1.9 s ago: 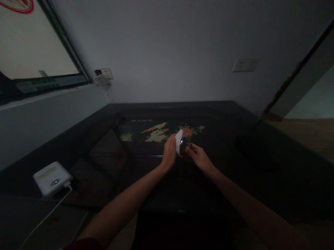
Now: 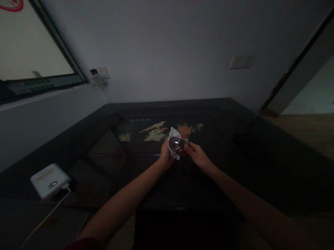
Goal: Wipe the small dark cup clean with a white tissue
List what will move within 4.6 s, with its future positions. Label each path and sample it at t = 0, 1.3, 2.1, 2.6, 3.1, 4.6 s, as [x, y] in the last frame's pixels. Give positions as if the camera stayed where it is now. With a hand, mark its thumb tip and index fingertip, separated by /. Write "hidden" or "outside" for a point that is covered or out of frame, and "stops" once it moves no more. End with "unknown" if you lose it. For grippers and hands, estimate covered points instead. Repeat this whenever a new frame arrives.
white tissue: [174, 140] hidden [173, 140] [181, 143] [173, 140] [178, 143]

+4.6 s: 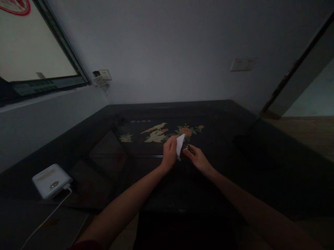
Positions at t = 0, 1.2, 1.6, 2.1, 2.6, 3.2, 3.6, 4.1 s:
left hand: [176, 138]/[183, 139] [171, 137]/[177, 136] [174, 137]/[180, 137] [173, 135]/[182, 136] unknown
right hand: [183, 149]/[181, 149] [182, 149]/[180, 147] [179, 153]/[179, 146] [186, 145]/[181, 146] [187, 143]/[182, 149] [184, 147]/[181, 150] [187, 144]/[183, 147] [186, 147]/[179, 149]

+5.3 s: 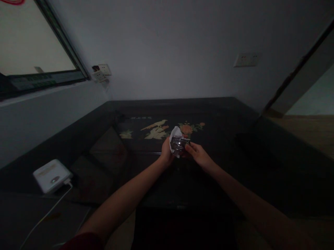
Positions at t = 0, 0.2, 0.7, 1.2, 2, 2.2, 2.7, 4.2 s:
small dark glass cup: [180, 144] [184, 146] [182, 144] [181, 145] [180, 145] [179, 145] [188, 146] [182, 144]
white tissue: [174, 138] [179, 141] [175, 140] [175, 138] [175, 138] [175, 138] [183, 144] [176, 139]

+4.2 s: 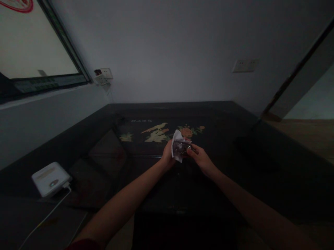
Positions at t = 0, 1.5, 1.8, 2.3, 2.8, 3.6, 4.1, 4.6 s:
white tissue: [176, 143] [176, 145] [182, 146] [175, 143] [186, 148] [175, 143] [177, 146] hidden

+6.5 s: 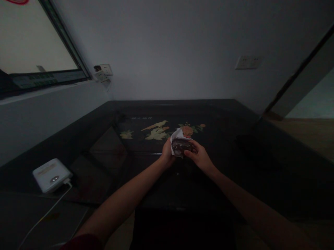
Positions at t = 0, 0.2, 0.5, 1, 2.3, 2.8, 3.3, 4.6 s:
small dark glass cup: [182, 147] [185, 148] [193, 149] [195, 147] [201, 142] [202, 148] [197, 148] hidden
white tissue: [175, 139] [178, 142] [186, 148] [190, 144] [190, 139] [197, 144] [194, 137] [200, 143]
left hand: [176, 133]/[185, 136] [177, 135]/[183, 136] [183, 140]/[191, 142] [194, 152]/[193, 135] [186, 146]/[193, 139] [193, 155]/[204, 147] [192, 148]/[198, 137] [199, 158]/[209, 148]
right hand: [183, 151]/[185, 143] [183, 151]/[186, 144] [184, 150]/[187, 144] [195, 140]/[192, 138] [208, 134]/[201, 134] [207, 135]/[199, 137] [199, 138]/[192, 138] [198, 141]/[196, 141]

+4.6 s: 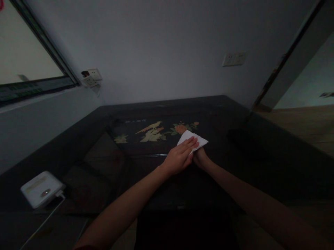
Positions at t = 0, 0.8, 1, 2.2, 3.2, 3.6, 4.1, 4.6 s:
left hand: [192, 155]/[201, 144] [191, 156]/[201, 147] [190, 152]/[198, 142] [186, 154]/[195, 146] [183, 153]/[192, 143] [185, 150]/[193, 137] [185, 151]/[192, 144] [187, 149]/[193, 137]
right hand: [191, 139]/[189, 139] [193, 135]/[190, 138] [191, 137]/[187, 137] [197, 133]/[190, 135] [199, 133]/[193, 134] [194, 136]/[189, 137] [199, 134]/[193, 135] [193, 136]/[188, 136]

